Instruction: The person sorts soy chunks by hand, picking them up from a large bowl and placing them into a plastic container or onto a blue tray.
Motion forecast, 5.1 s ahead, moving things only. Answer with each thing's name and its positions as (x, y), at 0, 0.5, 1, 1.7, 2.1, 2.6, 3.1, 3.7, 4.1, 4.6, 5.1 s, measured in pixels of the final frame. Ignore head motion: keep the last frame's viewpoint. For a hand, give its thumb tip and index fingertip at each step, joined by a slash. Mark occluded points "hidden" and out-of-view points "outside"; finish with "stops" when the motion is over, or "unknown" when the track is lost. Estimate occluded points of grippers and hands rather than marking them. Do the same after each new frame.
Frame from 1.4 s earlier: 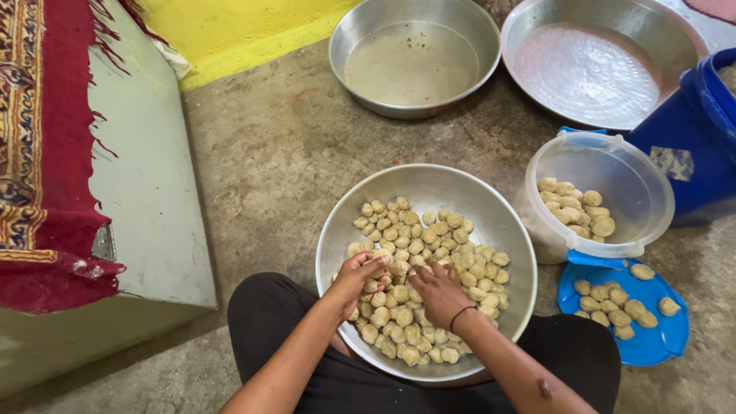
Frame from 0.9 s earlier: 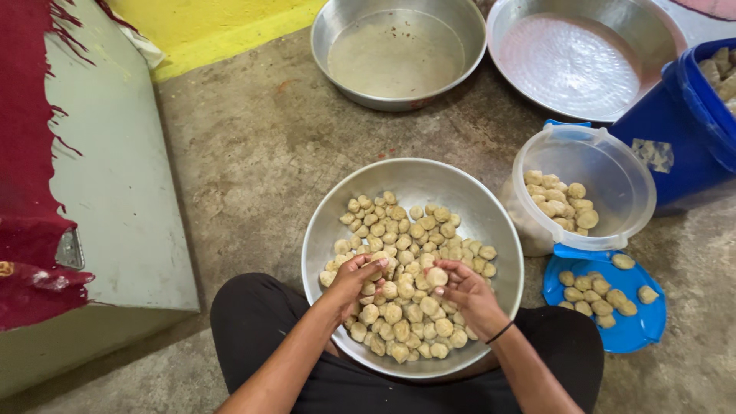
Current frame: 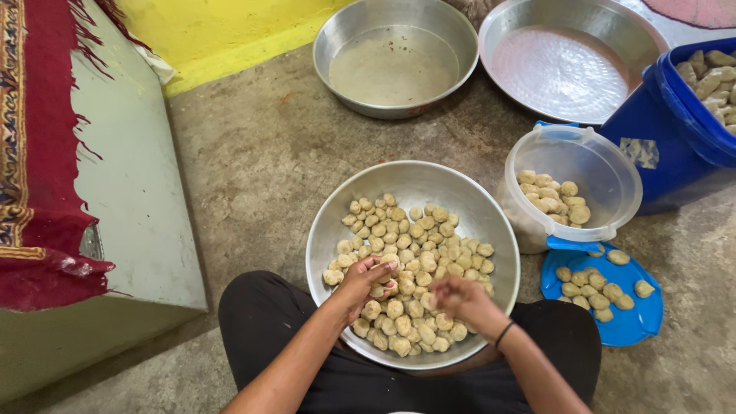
handful of soy chunks: (382, 284) (379, 283) (385, 283) (395, 293) (391, 292) (393, 290) (394, 289) (414, 284) (404, 284) (413, 286) (404, 283)
round beige soy chunk: (389, 262) (388, 263) (393, 262) (404, 272) (399, 270) (400, 269) (400, 269) (424, 264) (416, 261) hidden hidden
round beige soy chunk: hidden (440, 291) (453, 286) (418, 282) (413, 281) (416, 279) (414, 280) (438, 275) (451, 263) (463, 250) hidden
pair of beige soy chunks: hidden hidden hidden hidden hidden (468, 274) (564, 179) hidden hidden hidden hidden
left hand: (392, 264)/(391, 265) (390, 265)/(390, 264) (396, 265)/(395, 266) (400, 270)/(411, 274) (394, 270)/(400, 273) (397, 267)/(404, 268) (397, 268)/(404, 269) (421, 261)/(430, 263) (418, 265)/(420, 263) (405, 246)/(428, 265) (400, 269)/(412, 261)
right hand: (436, 296)/(429, 283) (435, 308)/(433, 298) (457, 287)/(448, 275) (456, 338)/(459, 323) (457, 329)/(470, 324) (476, 275)/(460, 263) (565, 178)/(558, 170) (468, 263)/(458, 245) (445, 273)/(440, 250) (460, 268)/(455, 245) (566, 199)/(590, 168)

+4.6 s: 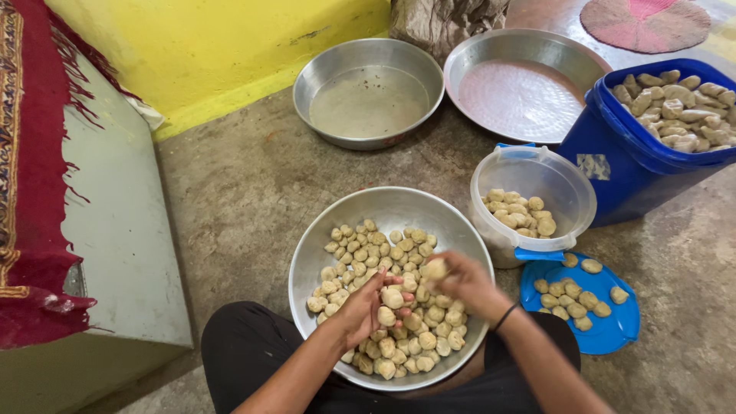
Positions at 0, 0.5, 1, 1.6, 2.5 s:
handful of soy chunks: (389, 307) (381, 305) (403, 316) (383, 320) (380, 319)
left hand: (379, 269)/(402, 286) (376, 291)/(389, 282) (411, 293)/(420, 291) (386, 299)/(394, 309) (383, 299)/(389, 307)
right hand: (433, 286)/(428, 265) (531, 215)/(548, 185) (408, 319)/(399, 291) (445, 290)/(437, 271) (462, 310)/(450, 297)

